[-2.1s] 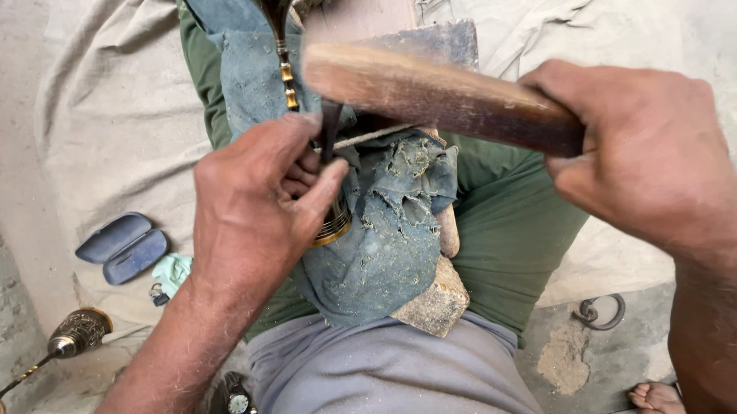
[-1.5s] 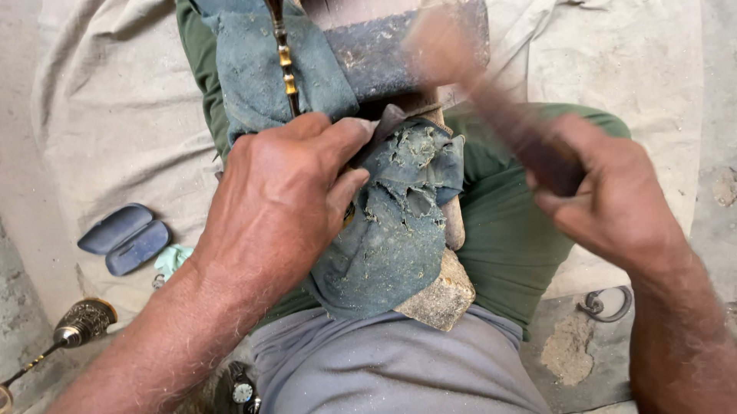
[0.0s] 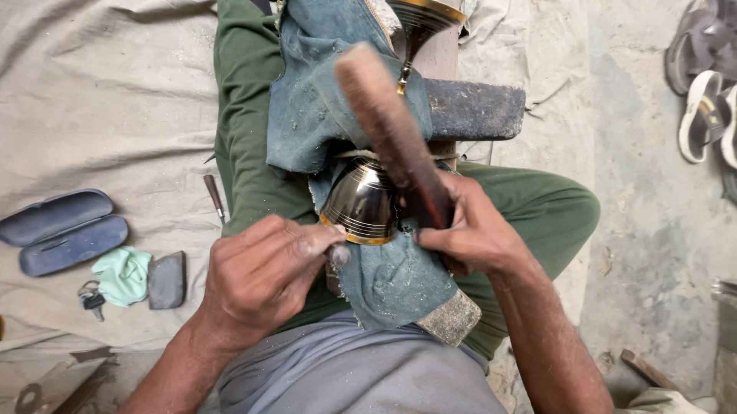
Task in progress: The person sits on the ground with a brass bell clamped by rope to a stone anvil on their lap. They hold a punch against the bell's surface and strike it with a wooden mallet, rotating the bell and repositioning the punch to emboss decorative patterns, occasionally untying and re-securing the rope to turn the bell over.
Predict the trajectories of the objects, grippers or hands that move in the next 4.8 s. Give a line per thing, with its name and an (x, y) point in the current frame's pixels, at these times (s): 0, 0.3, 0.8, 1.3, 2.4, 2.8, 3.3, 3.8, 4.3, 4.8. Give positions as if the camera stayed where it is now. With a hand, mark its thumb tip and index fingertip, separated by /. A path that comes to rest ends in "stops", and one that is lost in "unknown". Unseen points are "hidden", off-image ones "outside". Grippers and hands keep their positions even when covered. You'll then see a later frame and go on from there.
wooden mallet stick: (397, 140) (437, 186) (435, 160) (560, 185) (521, 150) (519, 234) (644, 135) (520, 159) (522, 253) (592, 294)
dark metal punch: (335, 250) (326, 238) (341, 261) (355, 167) (393, 159) (451, 195) (355, 147) (414, 167) (460, 230) (461, 242)
left hand: (319, 243)/(330, 223) (320, 233)/(329, 212) (316, 253)/(334, 229) (364, 203)/(358, 150) (397, 190)/(387, 145) (412, 211)/(439, 188) (380, 183)/(352, 162) (405, 204)/(410, 157) (417, 212)/(457, 215) (427, 228)/(443, 232)
right hand: (424, 236)/(403, 183) (447, 268)/(423, 210) (433, 250)/(418, 193) (498, 252)/(523, 211) (576, 207)/(589, 196) (509, 275)/(521, 269) (555, 207)/(570, 148) (564, 228)/(585, 203) (499, 274)/(510, 273) (501, 277)/(518, 276)

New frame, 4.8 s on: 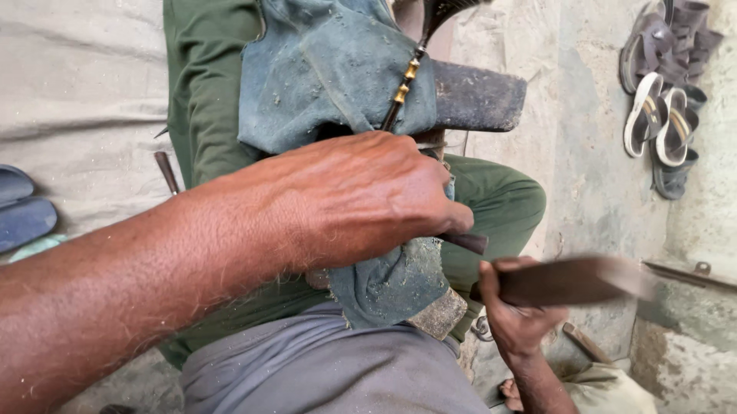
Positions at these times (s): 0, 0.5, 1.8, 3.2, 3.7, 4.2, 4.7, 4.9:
wooden mallet stick: (564, 282) (591, 298) (638, 237) (457, 95) (601, 183) (515, 217) (613, 210) (579, 124)
dark metal punch: (461, 239) (466, 211) (432, 189) (347, 159) (447, 153) (455, 184) (451, 178) (429, 151)
left hand: (427, 224)/(441, 227) (418, 218)/(471, 214) (397, 208)/(448, 179) (369, 182)/(340, 145) (416, 191)/(448, 142) (417, 192)/(444, 174) (409, 200)/(442, 169) (405, 187)/(425, 139)
right hand: (479, 265)/(495, 264) (494, 264)/(519, 260) (518, 247)/(545, 226) (543, 145)/(545, 68) (503, 252)/(517, 216) (482, 267)/(497, 253) (497, 245)/(514, 228) (516, 209)/(547, 171)

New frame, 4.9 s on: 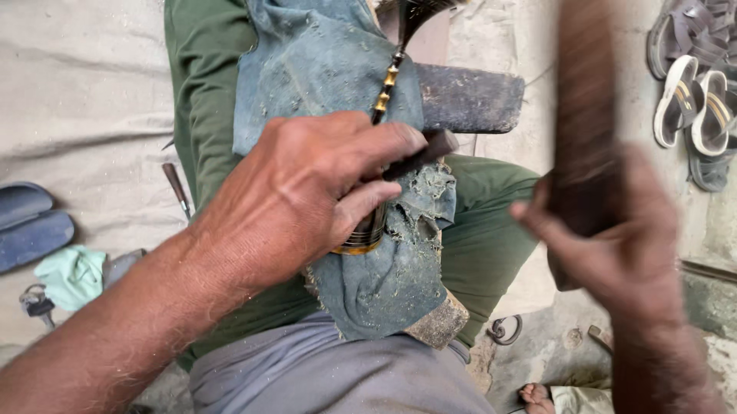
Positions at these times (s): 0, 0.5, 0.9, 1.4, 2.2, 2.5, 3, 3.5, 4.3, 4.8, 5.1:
wooden mallet stick: (585, 121) (551, 48) (698, 97) (431, 88) (578, 75) (510, 139) (510, 216) (502, 246) (585, 122) (581, 90) (510, 143)
dark metal punch: (417, 158) (357, 140) (313, 145) (345, 153) (368, 137) (404, 141) (444, 200) (449, 240) (323, 182) (366, 160) (400, 167)
left hand: (394, 195)/(412, 145) (369, 184)/(348, 132) (357, 169)/(317, 156) (369, 176)/(340, 151) (382, 177)/(366, 138) (392, 186)/(392, 138) (393, 209)/(419, 191) (398, 220)/(406, 225) (361, 194)/(325, 180) (381, 191)/(358, 159) (394, 200)/(390, 158)
right hand: (520, 212)/(552, 172) (535, 131)/(552, 62) (622, 123)/(610, 113) (591, 107)/(573, 86) (552, 150)/(557, 80) (537, 195)/(553, 134) (480, 238)/(497, 223) (473, 242)/(494, 237) (562, 197)/(587, 155) (583, 162)/(585, 125) (574, 178)/(576, 148)

